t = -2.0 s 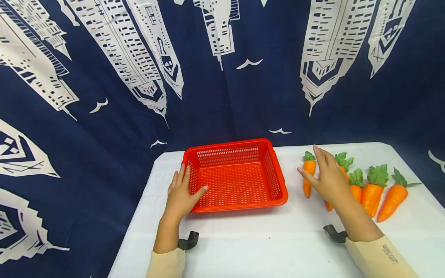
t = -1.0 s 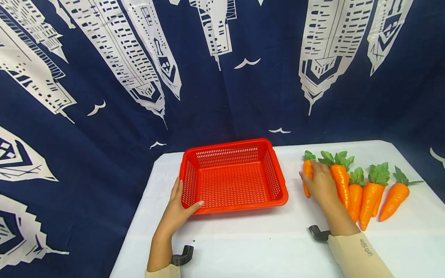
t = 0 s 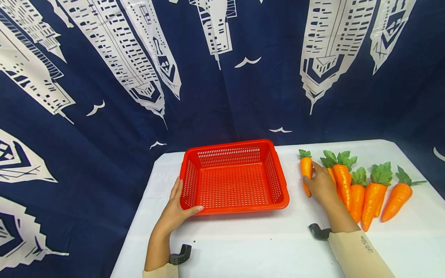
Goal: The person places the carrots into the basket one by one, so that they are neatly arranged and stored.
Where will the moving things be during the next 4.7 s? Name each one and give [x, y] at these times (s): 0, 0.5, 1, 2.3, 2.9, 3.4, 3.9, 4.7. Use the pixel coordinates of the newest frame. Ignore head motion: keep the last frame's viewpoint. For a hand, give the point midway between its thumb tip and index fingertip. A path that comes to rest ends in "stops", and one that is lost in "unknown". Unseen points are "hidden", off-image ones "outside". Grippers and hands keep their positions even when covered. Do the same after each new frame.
slim yellow-orange toy carrot: [307, 172] [307, 169] [304, 162] [255, 156] [239, 170] [238, 180] [239, 191] [237, 193]
right hand: [314, 170] [312, 163] [309, 155] [257, 146] [242, 160] [240, 171] [244, 180] [243, 172]

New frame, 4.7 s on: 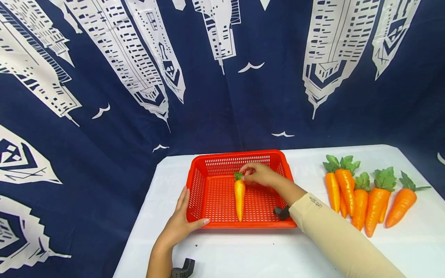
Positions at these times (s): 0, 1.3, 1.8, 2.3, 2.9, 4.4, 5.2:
right hand: [246, 176] [275, 135] [307, 136] [340, 149] [350, 165] [349, 172] [346, 166]

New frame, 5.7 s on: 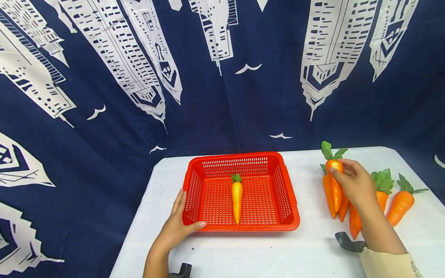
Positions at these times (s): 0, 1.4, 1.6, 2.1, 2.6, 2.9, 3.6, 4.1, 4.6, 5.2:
orange toy carrot with green leaves: [335, 181] [290, 166] [284, 162] [266, 160] [254, 165] [251, 173] [250, 189] [247, 195] stops
right hand: [339, 164] [294, 148] [289, 146] [270, 147] [257, 153] [253, 161] [251, 178] [250, 185] [249, 183] [251, 168]

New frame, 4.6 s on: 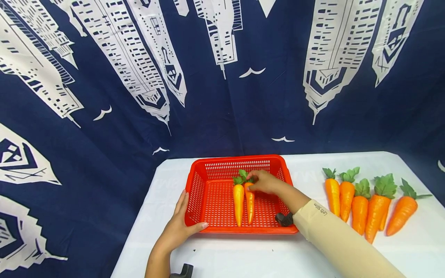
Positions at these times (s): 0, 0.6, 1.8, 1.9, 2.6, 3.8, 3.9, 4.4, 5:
right hand: [251, 185] [253, 170] [276, 149] [281, 148] [317, 155] [333, 182] [333, 183] [332, 183] [328, 176]

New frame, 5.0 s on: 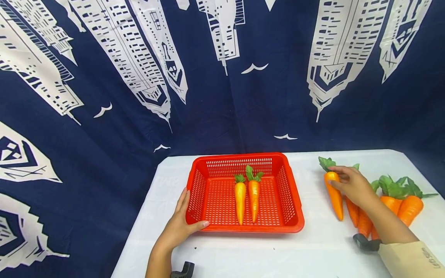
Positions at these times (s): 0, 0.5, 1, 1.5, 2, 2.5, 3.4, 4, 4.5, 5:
yellow-orange toy carrot: [334, 191] [324, 180] [306, 169] [281, 163] [257, 167] [246, 178] [244, 195] stops
right hand: [332, 175] [325, 164] [308, 150] [283, 145] [262, 153] [249, 165] [249, 180] [252, 166] [265, 152] [300, 151]

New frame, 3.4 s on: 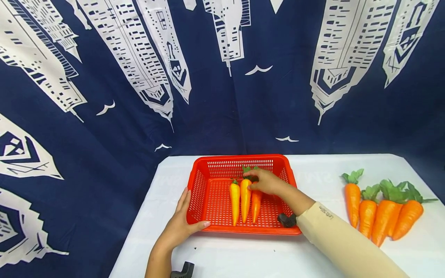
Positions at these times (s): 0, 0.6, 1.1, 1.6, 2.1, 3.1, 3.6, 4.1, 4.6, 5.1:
large orange toy carrot: [384, 219] [384, 219] [384, 219] [384, 219] [384, 219] [384, 219] [388, 218] [387, 213] [370, 199] [343, 184]
right hand: [250, 182] [254, 167] [268, 154] [302, 154] [345, 165] [398, 200] [389, 205] [389, 199] [366, 183] [337, 168]

